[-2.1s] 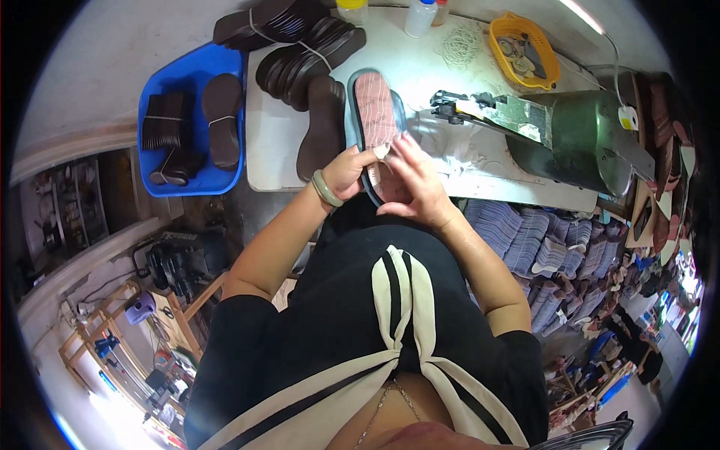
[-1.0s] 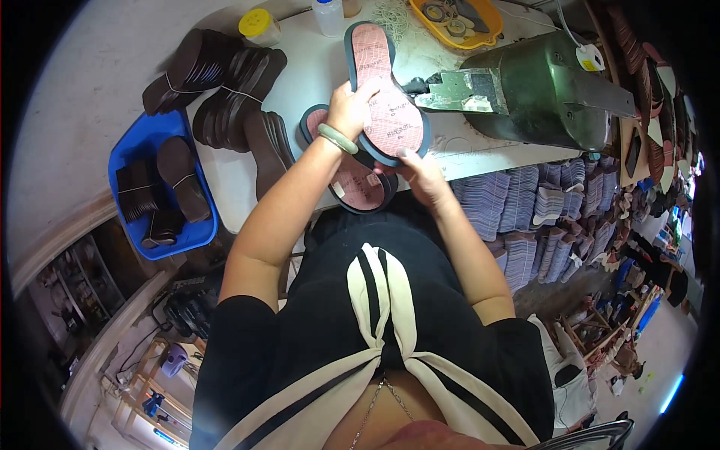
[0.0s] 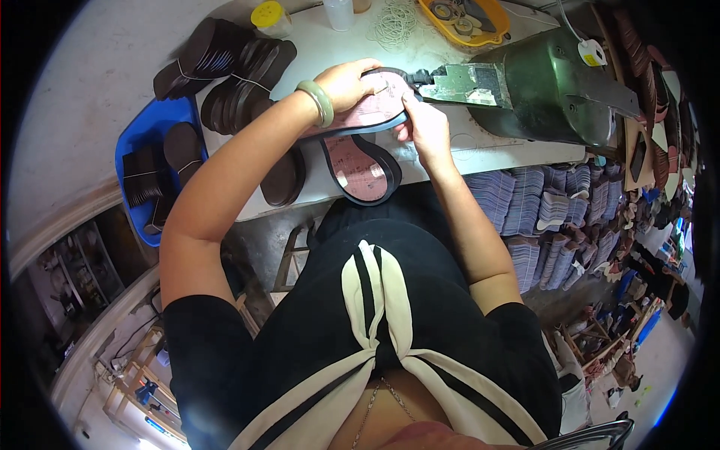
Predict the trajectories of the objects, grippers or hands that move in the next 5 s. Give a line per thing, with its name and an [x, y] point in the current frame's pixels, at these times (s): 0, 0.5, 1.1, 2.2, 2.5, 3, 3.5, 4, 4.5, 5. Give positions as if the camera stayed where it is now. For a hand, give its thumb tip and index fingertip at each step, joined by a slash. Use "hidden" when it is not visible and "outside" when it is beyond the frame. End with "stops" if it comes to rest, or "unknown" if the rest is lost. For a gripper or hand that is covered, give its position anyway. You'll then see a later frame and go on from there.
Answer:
pink insole with dark brown backing: [351, 109] [381, 135] [402, 114] [361, 70] [344, 93] [382, 148] [409, 124] [395, 100] [274, 154] [274, 160]
pink insole with dark brown backing: [352, 160] [352, 160] [352, 160] [352, 160] [352, 160] [352, 160] [352, 160] [352, 160] [340, 151] [329, 152]
left hand: [379, 87]/[381, 74] [387, 86]/[370, 71] [380, 67]/[346, 67] [387, 79]/[390, 68] [386, 79]/[391, 69] [394, 92]/[391, 69] [397, 74]/[372, 58] [383, 54]/[355, 41] [266, 127]/[254, 112] [331, 148]/[345, 140]
right hand: [405, 97]/[397, 115] [391, 158]/[372, 161] [415, 172]/[399, 179] [396, 98]/[380, 113] [405, 98]/[394, 115] [390, 170]/[383, 152] [432, 152]/[427, 134] [421, 125]/[420, 109] [333, 199]/[318, 167] [347, 175]/[361, 125]

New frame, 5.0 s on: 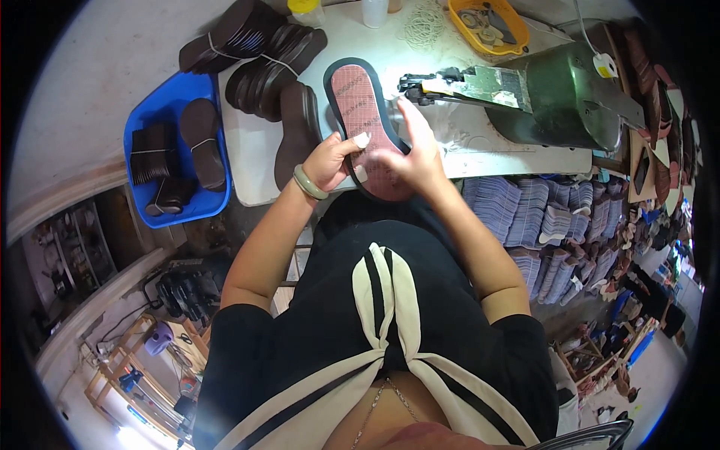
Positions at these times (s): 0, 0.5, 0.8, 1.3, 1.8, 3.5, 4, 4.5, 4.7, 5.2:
pink insole with dark brown backing: [367, 128] [400, 107] [422, 82] [411, 73] [382, 85] [428, 80] [389, 66] [393, 128] [424, 134] [435, 107]
left hand: [362, 131]/[374, 126] [405, 97]/[410, 95] [417, 71]/[412, 68] [422, 63]/[416, 33] [411, 84]/[416, 76] [416, 52]/[392, 26] [417, 72]/[422, 66] [422, 86]/[427, 69] [423, 86]/[418, 67] [424, 60]/[402, 47]
right hand: [374, 161]/[392, 114] [409, 124]/[421, 99] [443, 106]/[448, 93] [419, 113]/[407, 118] [432, 92]/[421, 115] [440, 119]/[423, 133] [432, 92]/[413, 107] [432, 115]/[415, 121] [436, 163]/[432, 150] [456, 138]/[452, 124]

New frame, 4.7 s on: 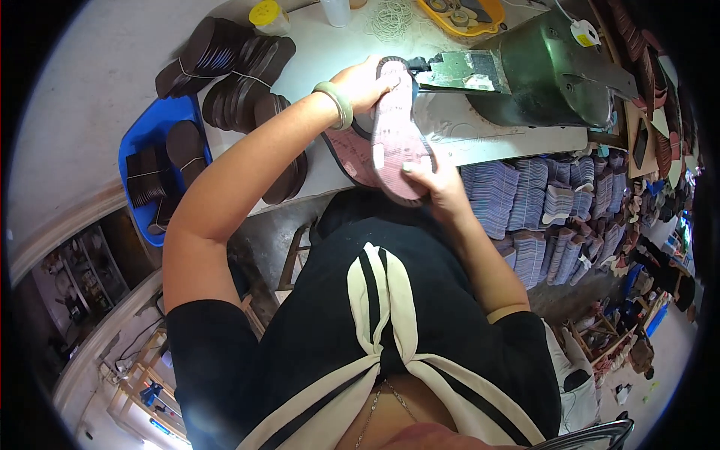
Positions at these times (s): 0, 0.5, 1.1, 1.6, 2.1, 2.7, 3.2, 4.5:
pink insole with dark brown backing: [396, 130] [406, 100] [333, 93] [271, 146] [266, 139] stops
pink insole with dark brown backing: [352, 151] [352, 151] [352, 151] [346, 139] [338, 130] [380, 83] [384, 73] [378, 121]
left hand: [392, 80]/[386, 61] [390, 53]/[369, 43] [320, 70]/[336, 71] [271, 136]/[254, 127] [345, 148]/[360, 138] [379, 83]/[377, 73] [377, 49]/[358, 36] [382, 83]/[368, 67]
right hand: [410, 160]/[406, 146] [431, 131]/[427, 116] [353, 137]/[355, 107] [363, 179]/[352, 148] [356, 164]/[367, 115] [394, 102]/[397, 77] [395, 121]/[381, 124] [378, 160]/[367, 163]

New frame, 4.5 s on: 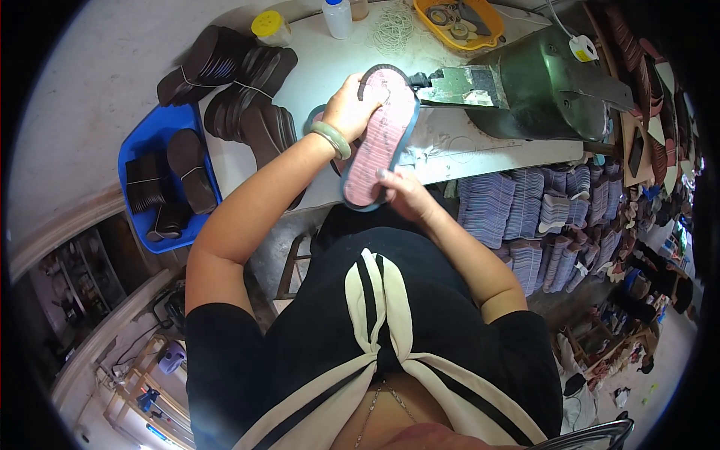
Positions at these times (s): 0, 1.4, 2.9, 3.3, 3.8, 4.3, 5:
pink insole with dark brown backing: [379, 135] [367, 72] [403, 108] [344, 108] [268, 159] [277, 154] [277, 154]
pink insole with dark brown backing: [341, 155] [341, 155] [341, 155] [341, 155] [342, 153] [350, 135] [391, 90]
left hand: [383, 98]/[369, 81] [393, 82]/[398, 73] [389, 62]/[367, 52] [363, 83]/[336, 57] [275, 136]/[250, 123] [360, 147]/[367, 138] [388, 83]/[387, 80]
right hand: [379, 174]/[367, 176] [397, 103]/[379, 116] [429, 139]/[424, 124] [359, 153]/[367, 123] [363, 191]/[352, 163] [365, 162]/[361, 139] [425, 122]/[428, 107]

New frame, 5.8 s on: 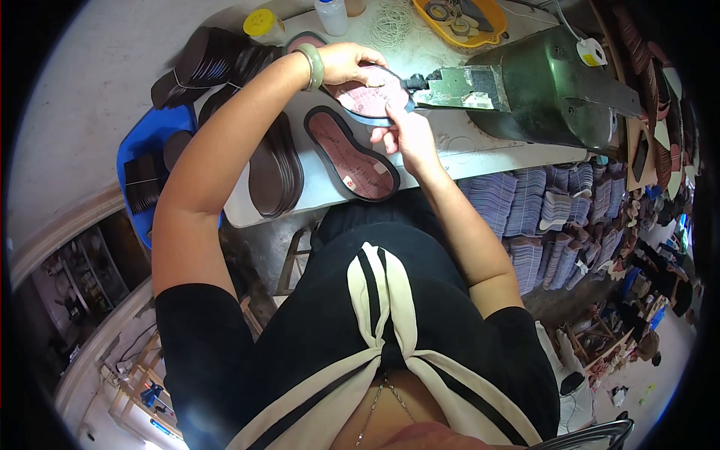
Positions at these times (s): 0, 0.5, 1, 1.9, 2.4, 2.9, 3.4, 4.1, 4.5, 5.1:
pink insole with dark brown backing: [353, 84] [348, 110] [373, 141] [396, 107] [371, 74] [344, 95] [370, 148] [400, 119] [394, 100] [352, 117]
left hand: [375, 87]/[382, 77] [371, 91]/[370, 79] [382, 96]/[368, 76] [364, 59]/[327, 65] [387, 87]/[396, 72] [379, 88]/[389, 76] [386, 99]/[387, 76] [388, 72]/[368, 54] [382, 54]/[361, 34] [348, 117]/[367, 97]
right hand: [389, 104]/[378, 127] [389, 110]/[385, 126] [402, 152]/[389, 144] [421, 149]/[406, 159] [393, 108]/[377, 121] [401, 106]/[392, 123] [378, 171]/[372, 155] [426, 153]/[422, 136] [423, 139]/[416, 128] [395, 160]/[403, 133]

